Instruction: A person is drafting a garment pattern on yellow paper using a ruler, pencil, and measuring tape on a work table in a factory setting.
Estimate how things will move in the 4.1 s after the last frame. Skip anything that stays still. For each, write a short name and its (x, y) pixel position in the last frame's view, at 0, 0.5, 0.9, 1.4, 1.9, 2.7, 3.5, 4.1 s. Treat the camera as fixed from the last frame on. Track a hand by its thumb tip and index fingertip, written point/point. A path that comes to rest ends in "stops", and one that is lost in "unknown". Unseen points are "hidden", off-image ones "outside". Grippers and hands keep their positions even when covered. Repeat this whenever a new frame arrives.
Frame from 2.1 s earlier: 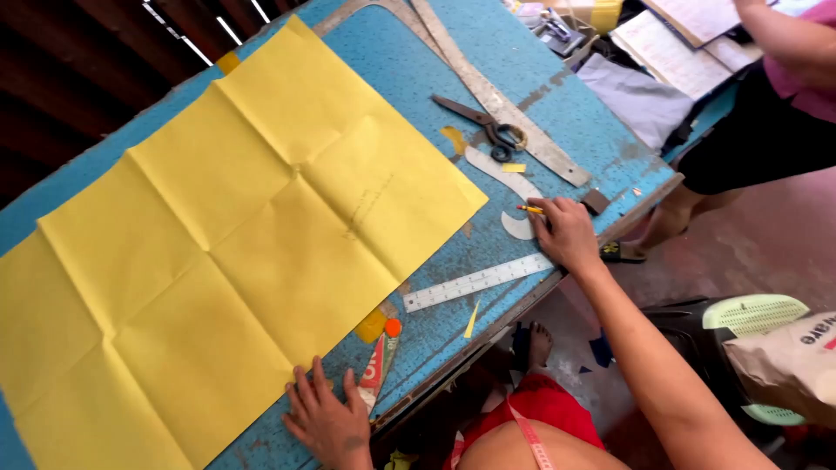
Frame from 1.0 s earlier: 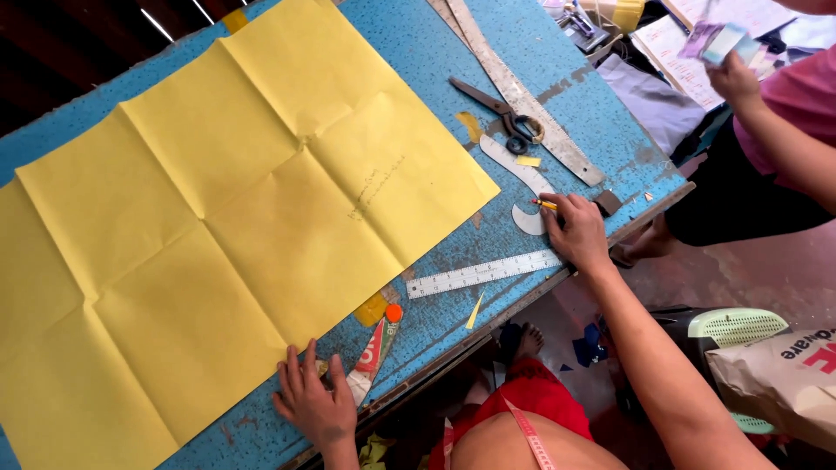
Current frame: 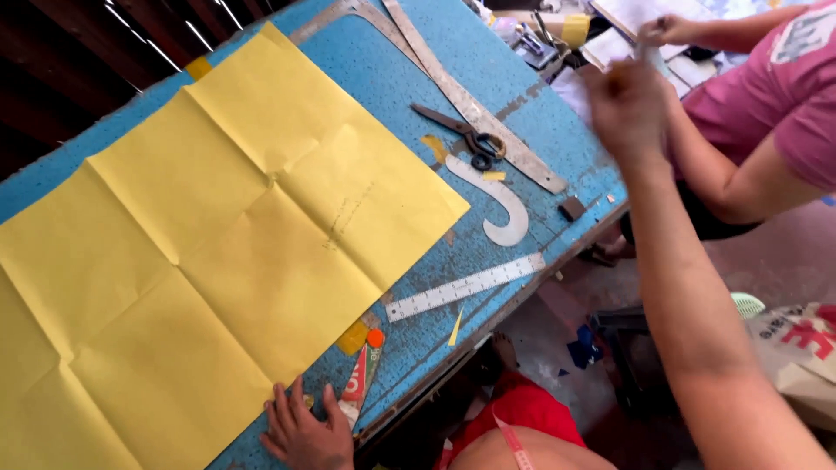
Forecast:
yellow pencil: (516, 220) (516, 225) (514, 228) (516, 227) (524, 228) (481, 134) (482, 81) (485, 200)
large yellow paper sheet: (176, 264) (176, 264) (176, 264) (176, 264) (176, 264) (192, 202) (238, 184) (255, 164)
black-handled scissors: (468, 133) (468, 133) (468, 133) (468, 133) (468, 133) (455, 123) (477, 70) (485, 68)
long curved metal ruler: (462, 99) (462, 99) (462, 99) (462, 99) (462, 99) (462, 99) (473, 48) (474, 38)
left hand: (327, 388)/(298, 382) (333, 388)/(301, 378) (331, 388)/(300, 379) (330, 388)/(300, 380) (286, 395)/(282, 376) (309, 270)/(272, 251) (325, 272)/(290, 254) (320, 267)/(285, 251)
right hand: (590, 69)/(605, 96) (515, 229)/(510, 210) (519, 231)/(512, 212) (519, 231)/(513, 211) (523, 232)/(514, 214) (470, 154)/(483, 128) (474, 79)/(486, 67) (471, 204)/(486, 174)

